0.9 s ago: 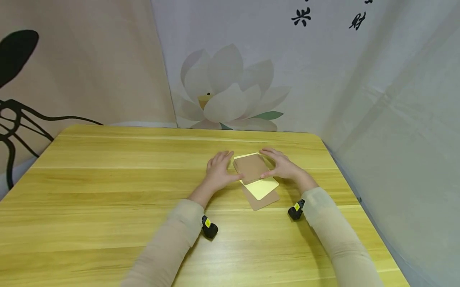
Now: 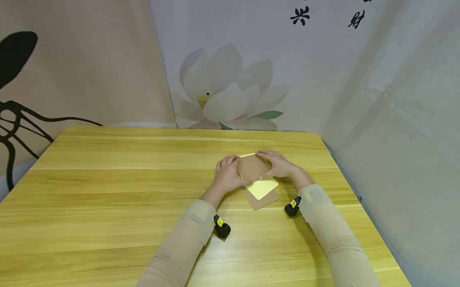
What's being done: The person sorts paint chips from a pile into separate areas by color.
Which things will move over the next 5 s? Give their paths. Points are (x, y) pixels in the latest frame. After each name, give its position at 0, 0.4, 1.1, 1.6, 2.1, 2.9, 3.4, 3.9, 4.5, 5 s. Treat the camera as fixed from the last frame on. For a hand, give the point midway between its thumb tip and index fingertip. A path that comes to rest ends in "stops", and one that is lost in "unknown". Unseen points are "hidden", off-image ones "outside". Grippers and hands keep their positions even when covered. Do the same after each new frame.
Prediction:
brown square paint chip: (253, 168) (254, 168) (253, 170) (251, 170) (241, 169) (213, 169) (202, 170) stops
left hand: (242, 169) (242, 170) (241, 171) (239, 171) (229, 170) (202, 169) (191, 170) (187, 172) (187, 171) (195, 167)

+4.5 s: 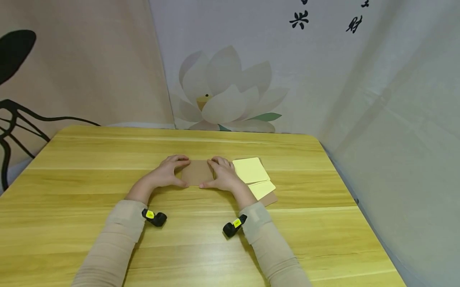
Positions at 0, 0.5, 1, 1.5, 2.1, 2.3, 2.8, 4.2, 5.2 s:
yellow square paint chip: (250, 171) (250, 171) (250, 171) (250, 171) (250, 171) (250, 171) (250, 171) (246, 177) (221, 191)
left hand: (185, 172) (194, 168) (211, 169) (227, 171) (237, 171) (238, 171) (238, 172) (233, 179) (207, 192)
right hand: (200, 171) (209, 171) (224, 171) (241, 171) unknown

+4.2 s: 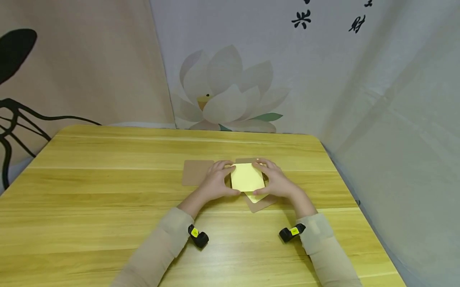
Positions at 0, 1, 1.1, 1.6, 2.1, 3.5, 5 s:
yellow square paint chip: (247, 178) (222, 192) (218, 193) (205, 201) (195, 205) stops
left hand: (234, 179) (208, 193) (204, 195) (190, 202) (180, 206) (184, 201) (234, 177)
right hand: (248, 178) (225, 193) (223, 195) (211, 203) (201, 206) (210, 204) (246, 176)

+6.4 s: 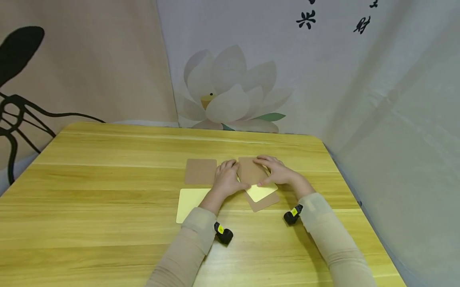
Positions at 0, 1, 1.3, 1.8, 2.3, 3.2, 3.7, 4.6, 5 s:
brown square paint chip: (252, 172) (253, 173) (249, 173) (238, 172) (222, 171) (203, 169) stops
left hand: (241, 174) (241, 175) (237, 174) (225, 172) (210, 172) unknown
right hand: (251, 171) (251, 173) (247, 172) (237, 172) (223, 171) (204, 170) stops

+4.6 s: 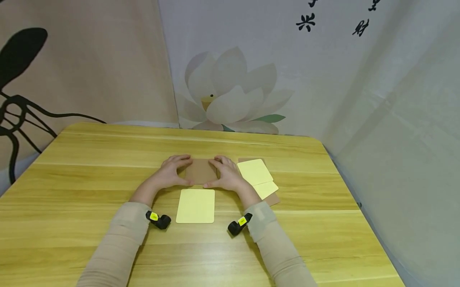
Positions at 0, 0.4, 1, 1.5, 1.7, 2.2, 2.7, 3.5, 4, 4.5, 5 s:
left hand: (189, 171) (189, 171) (200, 172) (215, 176) (222, 177) (238, 178) (245, 176) (245, 176) unknown
right hand: (202, 172) (204, 172) (214, 173) (228, 175) (233, 174) (249, 173) (255, 171) stops

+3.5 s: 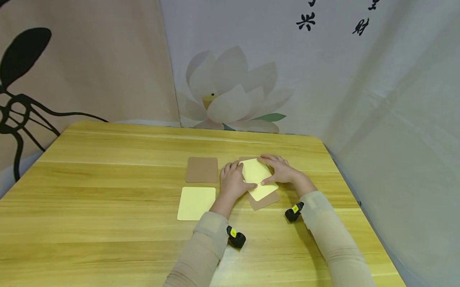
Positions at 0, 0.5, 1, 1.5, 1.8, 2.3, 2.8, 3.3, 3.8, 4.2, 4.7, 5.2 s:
yellow square paint chip: (257, 171) (257, 172) (257, 172) (257, 174) (257, 175) (258, 176) (259, 177) (253, 180) (241, 184) (229, 186) (215, 191) (200, 197)
right hand: (255, 170) (255, 170) (254, 171) (254, 172) (254, 173) (256, 174) (258, 176) (252, 180) (240, 184) (228, 186) (215, 191) (203, 197)

